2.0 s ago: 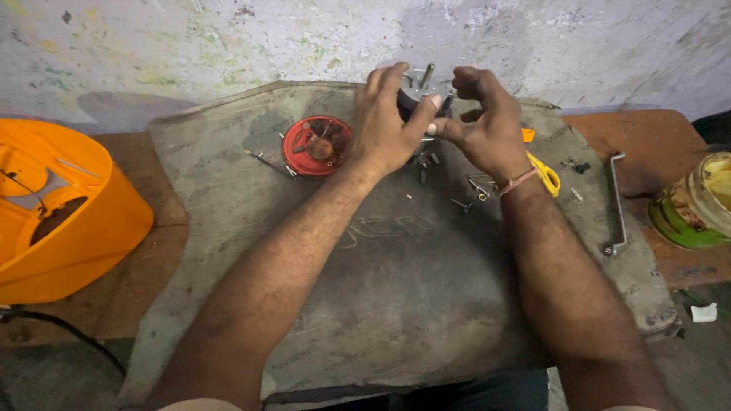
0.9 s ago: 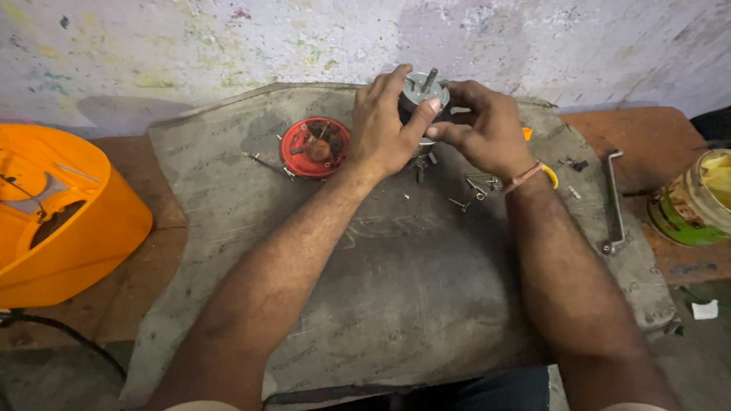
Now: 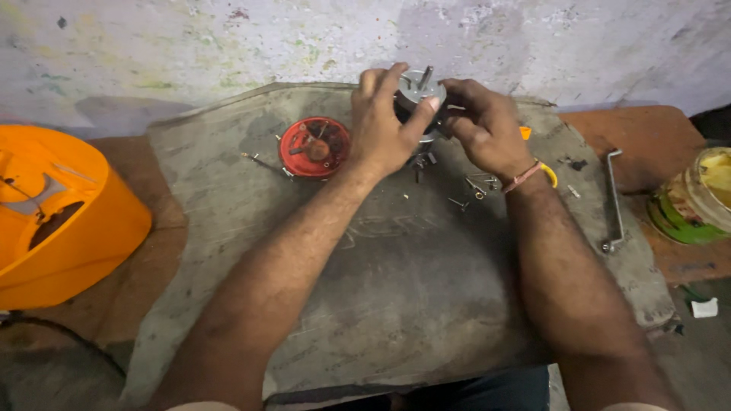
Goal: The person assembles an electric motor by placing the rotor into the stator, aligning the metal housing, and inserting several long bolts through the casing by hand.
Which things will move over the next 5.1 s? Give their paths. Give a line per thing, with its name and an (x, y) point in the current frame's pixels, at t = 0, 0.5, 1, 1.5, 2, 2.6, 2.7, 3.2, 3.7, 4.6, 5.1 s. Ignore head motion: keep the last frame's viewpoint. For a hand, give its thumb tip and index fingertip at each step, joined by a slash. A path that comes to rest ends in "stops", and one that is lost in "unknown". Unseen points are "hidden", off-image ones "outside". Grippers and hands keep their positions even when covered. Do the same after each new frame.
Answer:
left hand: (432, 105)/(401, 67) (429, 105)/(385, 57) (424, 99)/(378, 43) (425, 103)/(384, 45) stops
right hand: (451, 122)/(443, 84) (420, 155)/(437, 76) (439, 122)/(447, 117) (433, 121)/(448, 123) stops

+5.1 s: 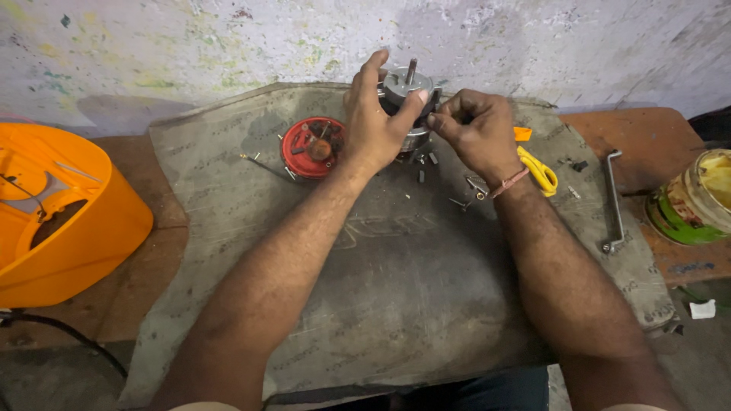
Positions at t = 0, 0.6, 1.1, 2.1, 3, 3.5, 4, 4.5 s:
left hand: (422, 96)/(383, 49) (423, 96)/(389, 54) (424, 101)/(386, 58) (425, 98)/(389, 59) (425, 95)/(390, 58) (425, 94)/(390, 58) (428, 100)/(394, 60) (425, 91)/(382, 59)
right hand: (436, 120)/(445, 125) (434, 121)/(444, 128) (438, 125)/(441, 117) (438, 123)/(444, 123) (434, 118)/(449, 125) (435, 118)/(445, 123) (438, 117)/(449, 129) (415, 147)/(443, 71)

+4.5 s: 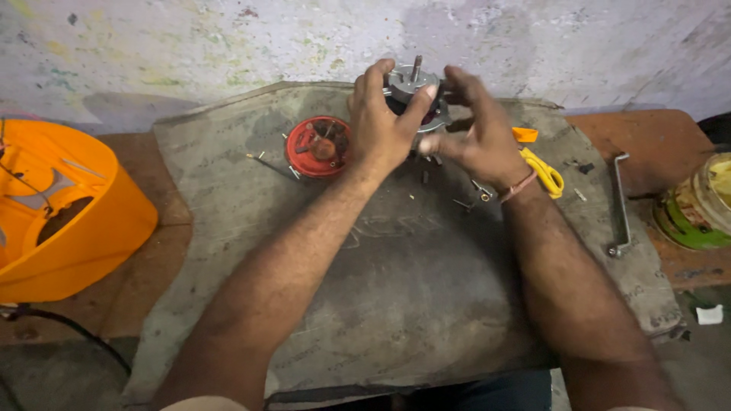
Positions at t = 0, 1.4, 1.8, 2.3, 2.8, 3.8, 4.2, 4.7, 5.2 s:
electric motor with silver metal housing: (415, 98) (424, 113) stops
left hand: (431, 93)/(389, 61) (394, 109)/(388, 109) stops

